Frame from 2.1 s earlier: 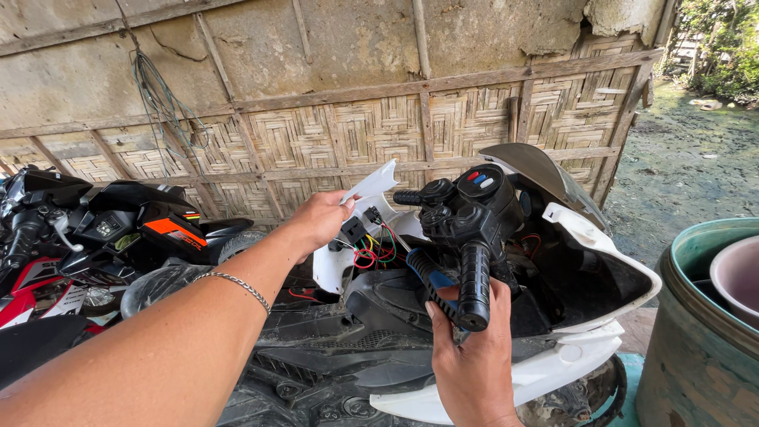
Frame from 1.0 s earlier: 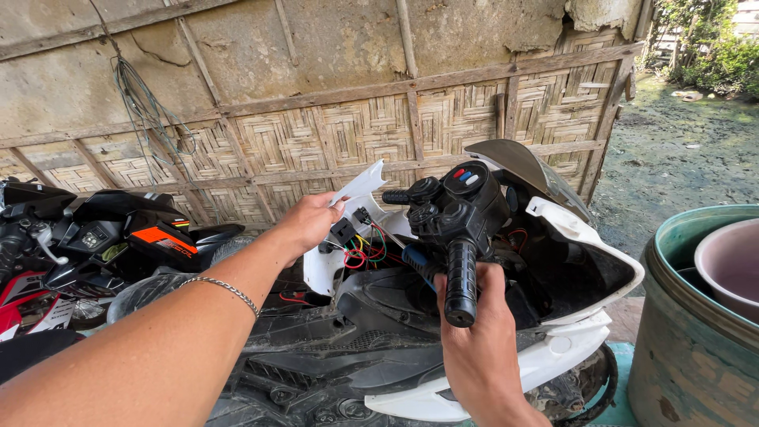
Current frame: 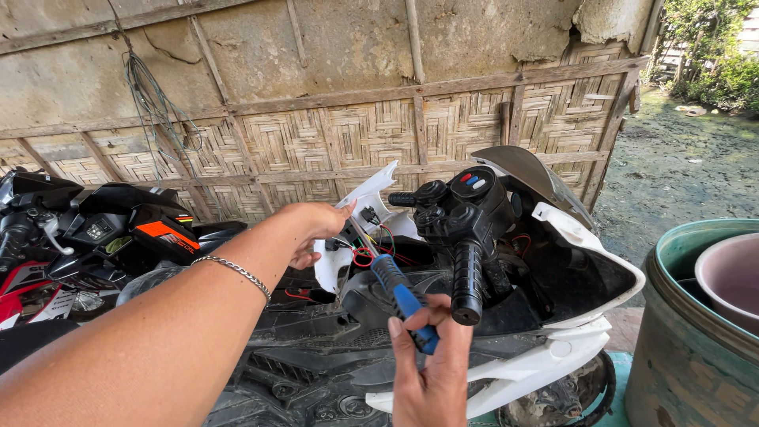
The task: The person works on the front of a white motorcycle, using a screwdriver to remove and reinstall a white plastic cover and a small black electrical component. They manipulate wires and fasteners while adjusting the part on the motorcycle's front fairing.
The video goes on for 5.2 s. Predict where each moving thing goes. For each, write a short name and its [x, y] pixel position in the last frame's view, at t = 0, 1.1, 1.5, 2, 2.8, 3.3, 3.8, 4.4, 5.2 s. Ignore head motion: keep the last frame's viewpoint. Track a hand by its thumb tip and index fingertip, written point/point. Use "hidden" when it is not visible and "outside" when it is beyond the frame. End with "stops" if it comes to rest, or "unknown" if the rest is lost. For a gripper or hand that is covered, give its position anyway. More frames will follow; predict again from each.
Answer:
blue and black screwdriver: [388, 273] [298, 297] [281, 296] [276, 292] [279, 292] [284, 299] [303, 338] [294, 380] [288, 388]
small black electrical connector: [370, 215] [365, 216] [368, 216] [367, 216] [365, 213] [348, 231] [346, 248] [361, 244] [354, 251]
left hand: [357, 198]/[335, 233] [320, 254]/[327, 257] [318, 239]/[321, 246] [316, 235]/[320, 242] [317, 235]/[320, 245] [340, 222]/[331, 242] [333, 241]/[337, 246] [368, 263]/[361, 242] [359, 264]/[356, 249]
right hand: [396, 324]/[413, 323] [380, 220]/[382, 199] [385, 224]/[380, 212] [386, 224]/[379, 214] [362, 219]/[372, 218] [357, 242]/[362, 222] [358, 256]/[352, 237] [369, 255]/[368, 234] [368, 252]/[363, 243]

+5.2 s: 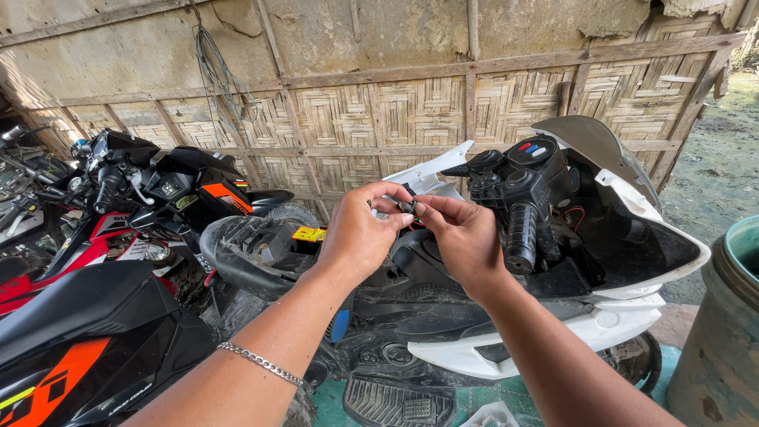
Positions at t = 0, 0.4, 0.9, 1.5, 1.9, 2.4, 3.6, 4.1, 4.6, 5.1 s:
blue and black screwdriver: [342, 318] [354, 302] [363, 311] [363, 322] [432, 395] outside outside outside outside outside
small black electrical connector: [407, 206] [405, 213] [408, 220] [396, 218] hidden hidden outside outside outside hidden
left hand: [412, 217]/[410, 203] [409, 220]/[406, 208] [408, 225]/[404, 221] [400, 223]/[395, 215] [438, 271]/[442, 275] [480, 302]/[490, 312] outside outside outside [552, 373]/[563, 356]
right hand: [419, 209]/[414, 202] [419, 214]/[415, 204] [418, 223]/[413, 216] [437, 277]/[432, 266] [470, 318]/[465, 306] [502, 344]/[497, 328] outside outside outside outside

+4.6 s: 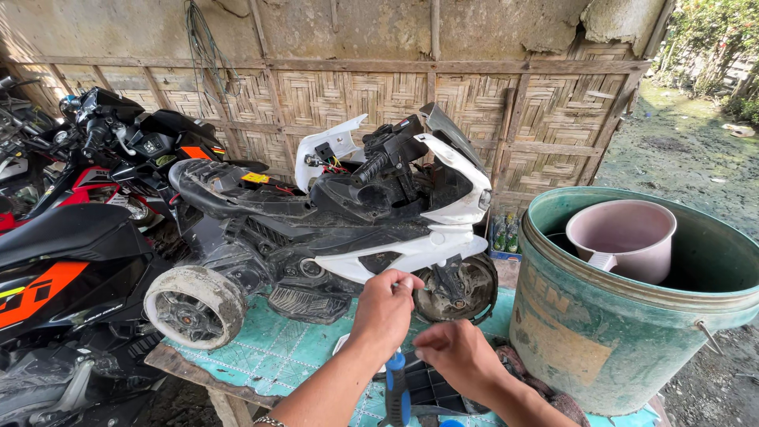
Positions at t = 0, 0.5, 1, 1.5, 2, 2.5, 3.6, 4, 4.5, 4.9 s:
blue and black screwdriver: [395, 368] [391, 317] [357, 227] [348, 163] [364, 166] [360, 168] [357, 173] stops
black rectangular switch with colored wires: [324, 152] [324, 152] [324, 152] [312, 146] [321, 133] [317, 142] stops
left hand: [411, 278]/[420, 288] [380, 241]/[392, 235] [329, 183]/[342, 194] [312, 172]/[310, 160] [292, 150]/[305, 153] [308, 161]/[318, 169] [310, 144]/[314, 135] [328, 145]/[320, 136] [322, 133]/[316, 134] [323, 137]/[315, 140]
right hand: [423, 353]/[421, 346] [380, 288]/[377, 299] [348, 220]/[349, 238] [326, 124]/[335, 141] [366, 135]/[361, 140] [357, 139]/[350, 148] [354, 140]/[349, 153] [357, 142]/[350, 155] stops

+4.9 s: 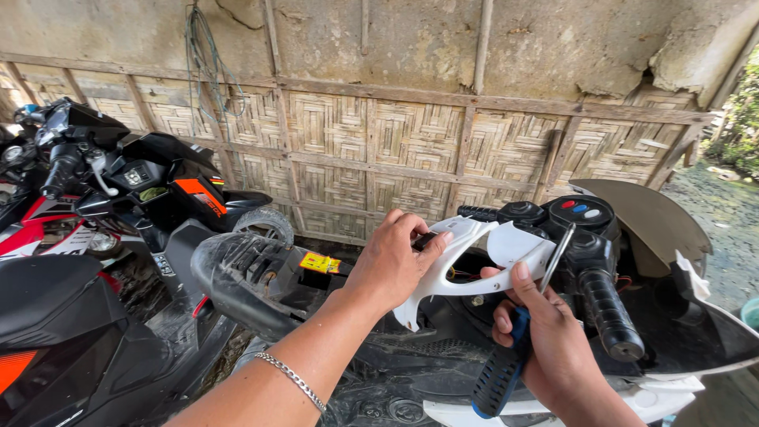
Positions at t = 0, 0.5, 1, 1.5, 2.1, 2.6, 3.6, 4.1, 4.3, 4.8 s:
blue and black screwdriver: [523, 313] [524, 318] [522, 320] [528, 306] [493, 289] [489, 284] [393, 288] [348, 340] [350, 318] [355, 305]
white plastic cover: [451, 251] [447, 252] [449, 256] [457, 243] [455, 227] [459, 222] [456, 231] [457, 223] [450, 221] [452, 216]
black rectangular switch with colored wires: [423, 241] [430, 239] [433, 239] [435, 243] [438, 248] hidden hidden [438, 246] [432, 240] [433, 233]
left hand: [448, 239]/[422, 235] [433, 245]/[423, 239] [429, 245]/[434, 234] [434, 264]/[426, 229] [412, 239]/[412, 235] [410, 235]/[409, 232] [350, 199]/[367, 222] [420, 263]/[412, 229] [412, 237]/[401, 241] [418, 232]/[405, 242]
right hand: [521, 263]/[491, 274] [522, 268]/[496, 277] [521, 269]/[499, 276] [515, 254]/[484, 263] [460, 252]/[456, 255] [448, 250]/[440, 236] [413, 302]/[412, 283] [429, 256]/[444, 232] [424, 247]/[438, 237] [420, 240]/[437, 236]

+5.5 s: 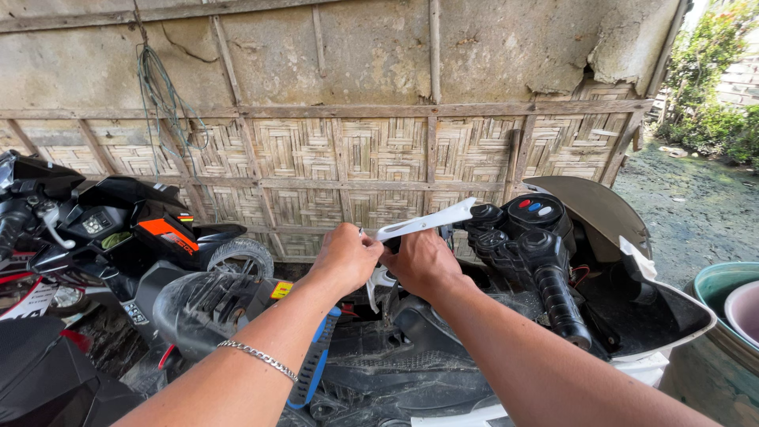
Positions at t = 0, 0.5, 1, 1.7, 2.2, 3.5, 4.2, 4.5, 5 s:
blue and black screwdriver: [326, 325] [328, 326] [324, 335] hidden hidden hidden [317, 331] [303, 351] [306, 357]
white plastic cover: [410, 227] [414, 226] [413, 227] [412, 226] [411, 229] [414, 230] [370, 225] [344, 233] [348, 234]
black rectangular switch with colored wires: [391, 244] [396, 240] [397, 241] [403, 253] [401, 256] [406, 257] [423, 272] [430, 254] [428, 264]
left hand: [379, 245]/[371, 255] [384, 234]/[374, 243] [383, 233]/[372, 239] [384, 248]/[382, 235] [378, 254]/[381, 238] [379, 252]/[381, 236] [343, 220]/[331, 218] [319, 233]/[310, 235] [322, 227]/[321, 246]
right hand: [380, 253]/[406, 240] [382, 247]/[404, 256] [385, 252]/[405, 255] [397, 267]/[406, 263] [396, 273]/[401, 261] [392, 268]/[412, 267] [403, 282]/[416, 247] [413, 251]/[429, 243] [360, 270]/[360, 265]

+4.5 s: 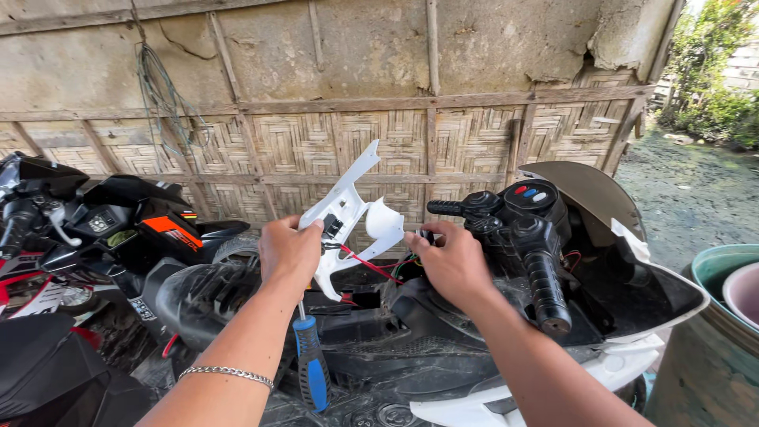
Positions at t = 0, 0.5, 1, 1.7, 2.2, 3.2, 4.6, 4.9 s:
blue and black screwdriver: [306, 332] [309, 337] [301, 344] [302, 353] [291, 367] [287, 383] stops
white plastic cover: [344, 219] [348, 220] [349, 223] [349, 227] [345, 229] [345, 235] [350, 230] [355, 230]
black rectangular switch with colored wires: [426, 237] [422, 246] [418, 258] stops
left hand: [319, 220]/[312, 223] [323, 214]/[323, 233] [323, 220]/[319, 235] [327, 247]/[325, 239] [320, 248]/[311, 271] [317, 246]/[307, 277] [322, 251]/[316, 275] [324, 254]/[319, 278]
right hand: [410, 237]/[427, 230] [359, 254]/[359, 250] [334, 255]/[340, 265] [337, 257]/[350, 251] [343, 254]/[343, 254] [337, 271]/[348, 264] [341, 283]/[336, 259] [341, 282]/[339, 259]

